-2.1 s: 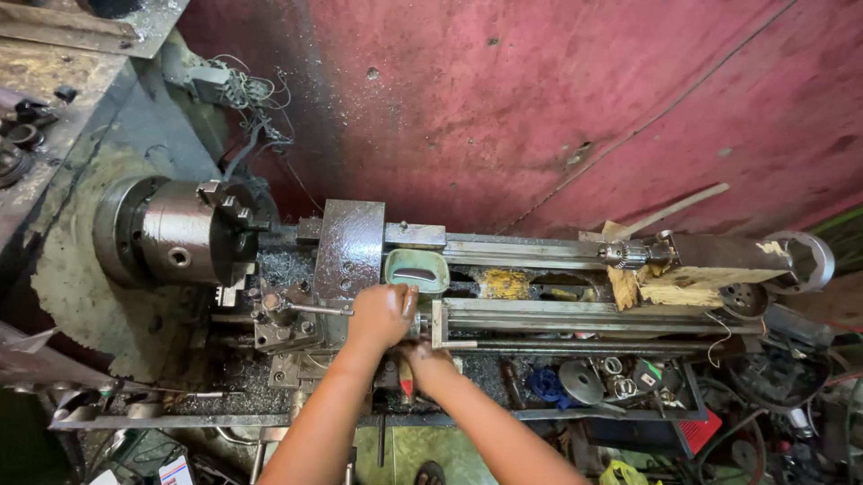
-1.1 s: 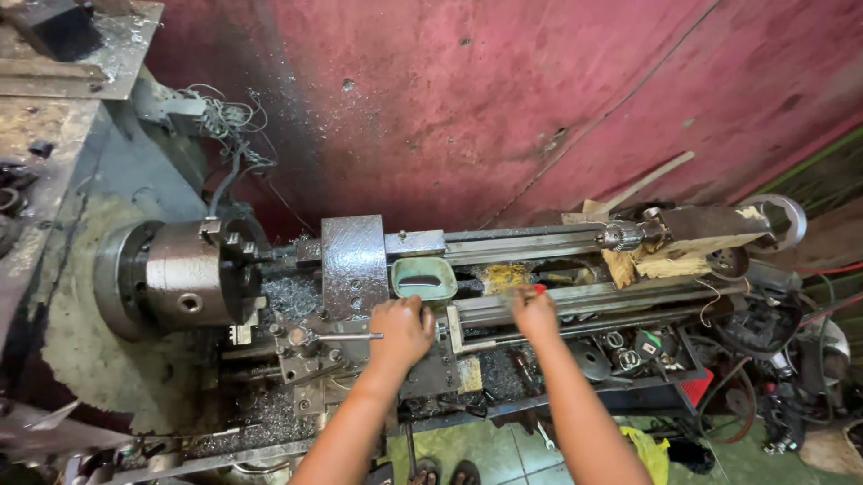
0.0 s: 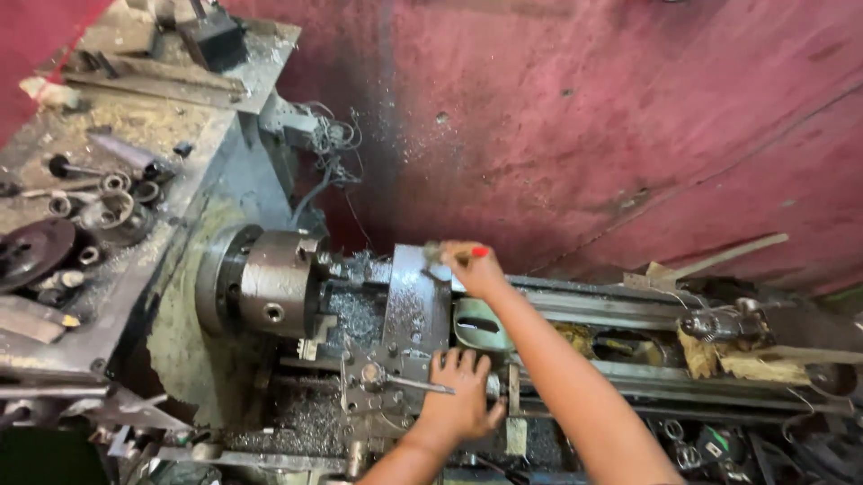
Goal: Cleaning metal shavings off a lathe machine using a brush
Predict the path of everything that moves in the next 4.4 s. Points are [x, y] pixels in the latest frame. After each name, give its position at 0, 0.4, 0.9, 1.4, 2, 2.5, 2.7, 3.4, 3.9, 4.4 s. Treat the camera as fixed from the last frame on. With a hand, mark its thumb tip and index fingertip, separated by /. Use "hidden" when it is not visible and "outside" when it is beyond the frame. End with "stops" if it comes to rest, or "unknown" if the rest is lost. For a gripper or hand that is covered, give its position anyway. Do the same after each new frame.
red-tipped wooden paintbrush: [454, 255] [432, 272] [416, 270] [440, 291] [447, 297] [439, 279] [434, 269] [425, 251] [464, 350] [525, 377]
left hand: [503, 405]/[484, 366] [499, 380]/[471, 350] [493, 374]/[468, 358] [498, 397]/[490, 383] [478, 373]/[447, 334] [458, 344]/[431, 311] [457, 341]/[431, 316] [453, 337]/[426, 316] [441, 331]/[423, 306] [476, 438]/[480, 413]
right hand: [444, 255]/[442, 251] [419, 279]/[426, 285] [406, 275]/[403, 269] [426, 298]/[422, 293] [433, 309]/[426, 299] [425, 286]/[420, 275] [423, 275]/[419, 268] [419, 252]/[418, 250] [446, 361]/[441, 347] [506, 375]/[501, 355]

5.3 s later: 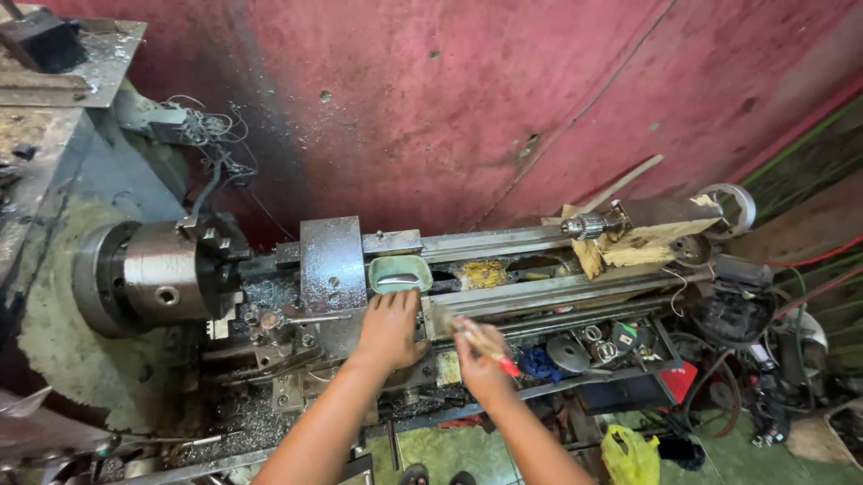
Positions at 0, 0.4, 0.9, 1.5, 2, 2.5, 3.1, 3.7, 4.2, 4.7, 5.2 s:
red-tipped wooden paintbrush: [483, 345] [458, 337] [491, 326] [511, 320] [498, 301] [478, 293] [473, 305] [467, 301] [479, 304] [545, 289] [481, 311]
left hand: [425, 348]/[415, 293] [430, 353]/[415, 300] [432, 351]/[420, 298] [433, 353]/[422, 294] [431, 354]/[421, 299] [430, 356]/[421, 300] [432, 354]/[419, 302] [470, 328]/[450, 295] [484, 348]/[478, 300] [467, 341]/[465, 299] [439, 334]/[447, 303]
right hand: [456, 336]/[460, 330] [439, 331]/[439, 317] [475, 328]/[478, 327] [505, 316]/[505, 317] [489, 303]/[493, 300] [470, 301]/[481, 305] [466, 307]/[468, 301] [465, 308]/[457, 295] [477, 305]/[473, 294] [542, 291]/[542, 288] [474, 312]/[472, 307]

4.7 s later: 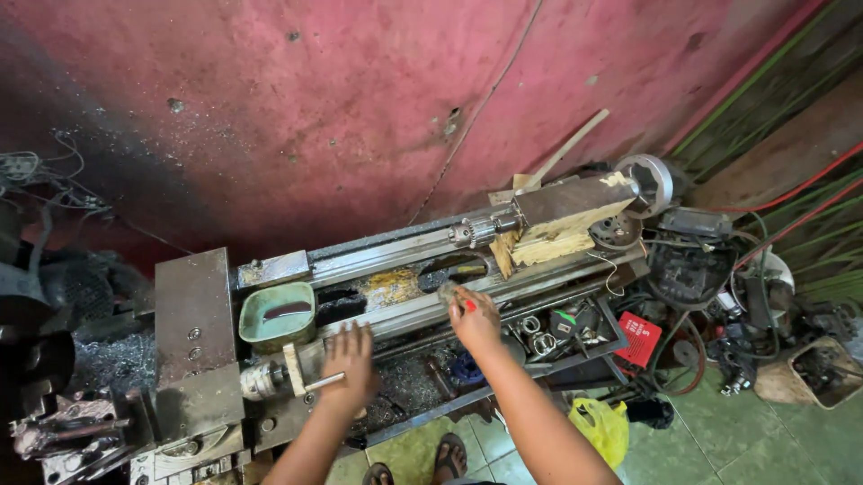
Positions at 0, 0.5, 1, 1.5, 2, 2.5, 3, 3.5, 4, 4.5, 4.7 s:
red-tipped wooden paintbrush: [458, 299] [380, 339] [420, 327] [476, 303] [498, 323] [399, 357] [365, 345] [422, 318] [487, 293] [392, 330] [376, 331]
left hand: [372, 372]/[368, 323] [348, 363]/[353, 327] [396, 366]/[378, 322] [453, 340]/[461, 309] [454, 359]/[454, 348] [383, 354]/[367, 308] [344, 335]/[352, 311] [366, 345]/[359, 309] [367, 347]/[355, 310] [369, 357]/[356, 317] [367, 359]/[354, 315]
right hand: [454, 303]/[457, 296] [368, 344]/[373, 334] [411, 321]/[406, 308] [469, 303]/[468, 290] [493, 311]/[494, 301] [387, 350]/[385, 335] [354, 352]/[357, 350] [415, 327]/[406, 320] [488, 301]/[480, 291] [401, 332]/[388, 333] [372, 336]/[365, 330]

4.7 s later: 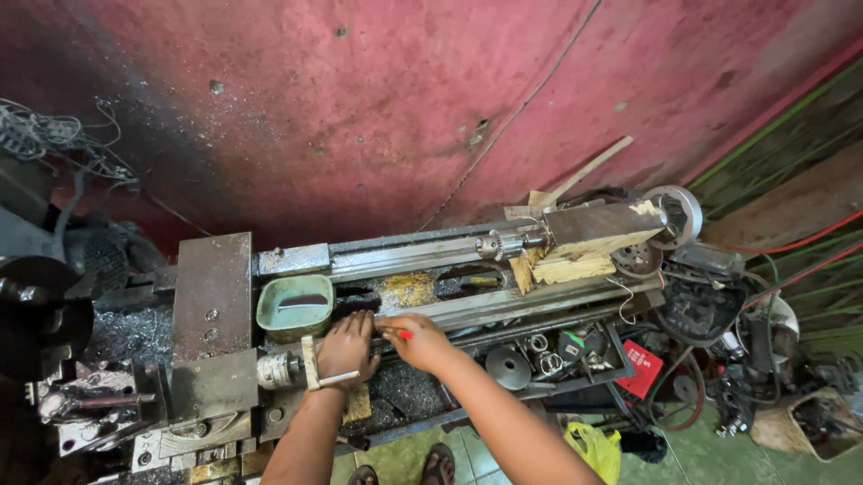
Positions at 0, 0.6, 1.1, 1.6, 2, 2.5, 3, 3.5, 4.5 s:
red-tipped wooden paintbrush: [392, 331] [474, 316] [498, 287] [516, 317] [434, 320] [362, 314] [379, 314] [445, 311] [456, 322]
left hand: [379, 359]/[370, 313] [427, 345]/[393, 312] [445, 339]/[420, 307] [431, 350]/[412, 316] [405, 362]/[379, 326] [397, 375]/[367, 338] [404, 366]/[385, 336] [425, 356]/[405, 322] [441, 348]/[432, 324]
right hand: [389, 336]/[381, 330] [469, 320]/[466, 310] [496, 295]/[497, 282] [514, 324]/[508, 301] [433, 331]/[432, 315] [345, 325]/[341, 328] [370, 318]/[372, 313] [440, 313]/[439, 303] [458, 330]/[443, 319]

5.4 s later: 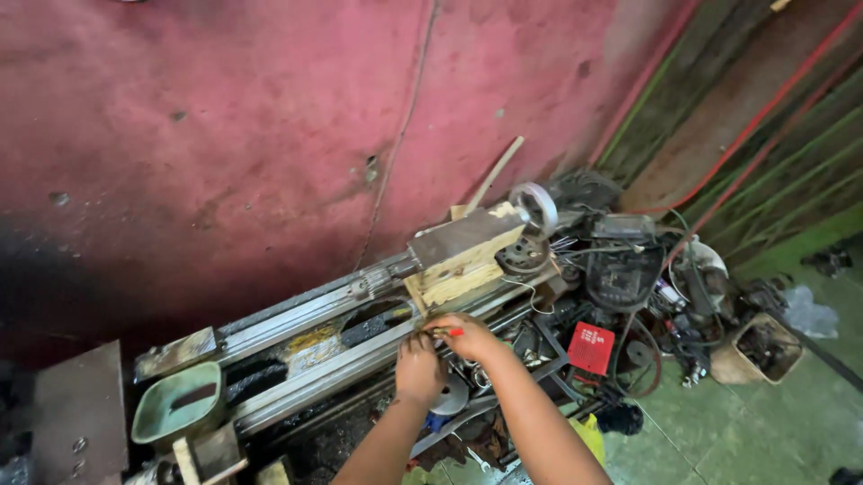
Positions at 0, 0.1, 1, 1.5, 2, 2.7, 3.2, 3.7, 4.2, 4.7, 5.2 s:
red-tipped wooden paintbrush: [440, 331] [443, 328] [506, 324] [415, 371] [508, 330] [407, 382] [456, 353] [320, 443] [396, 400] [360, 372] [282, 420]
left hand: [443, 360]/[424, 332] [445, 355]/[425, 331] [453, 359]/[441, 333] [379, 364]/[374, 358] [372, 373]/[365, 366] [368, 372]/[363, 364] [333, 385]/[337, 375] [283, 419]/[279, 393] [269, 450]/[266, 421] [273, 444]/[268, 440] [269, 448]/[258, 446]
right hand: [437, 335]/[424, 329] [443, 332]/[427, 330] [495, 327]/[499, 323] [395, 369]/[390, 357] [493, 320]/[499, 310] [382, 374]/[393, 367] [440, 342]/[450, 341] [303, 412]/[304, 412] [386, 373]/[388, 375] [341, 369]/[352, 366] [264, 441]/[265, 426]

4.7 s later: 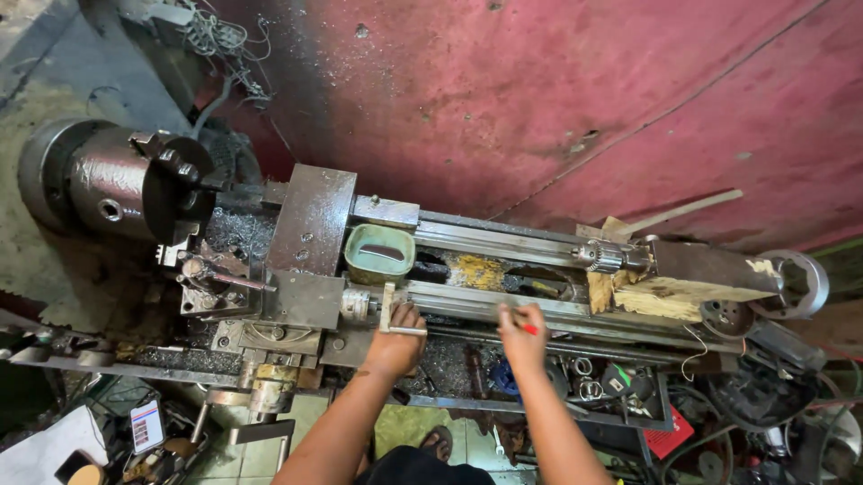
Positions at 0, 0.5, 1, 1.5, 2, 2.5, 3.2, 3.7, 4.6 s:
red-tipped wooden paintbrush: [519, 321] [444, 318] [444, 294] [515, 283] [440, 297] [464, 297] [500, 268] [440, 251] [488, 231]
left hand: [424, 330]/[421, 325] [422, 332]/[416, 324] [422, 339]/[414, 328] [423, 339]/[414, 328] [423, 338]/[415, 329] [422, 336]/[415, 326] [424, 346]/[426, 306] stops
right hand: [504, 307]/[513, 311] [426, 325]/[427, 313] [422, 300]/[423, 290] [497, 284]/[502, 275] [422, 298]/[421, 289] [449, 307]/[443, 298] [488, 262]/[487, 249] [419, 247]/[417, 235] [480, 224]/[490, 237]

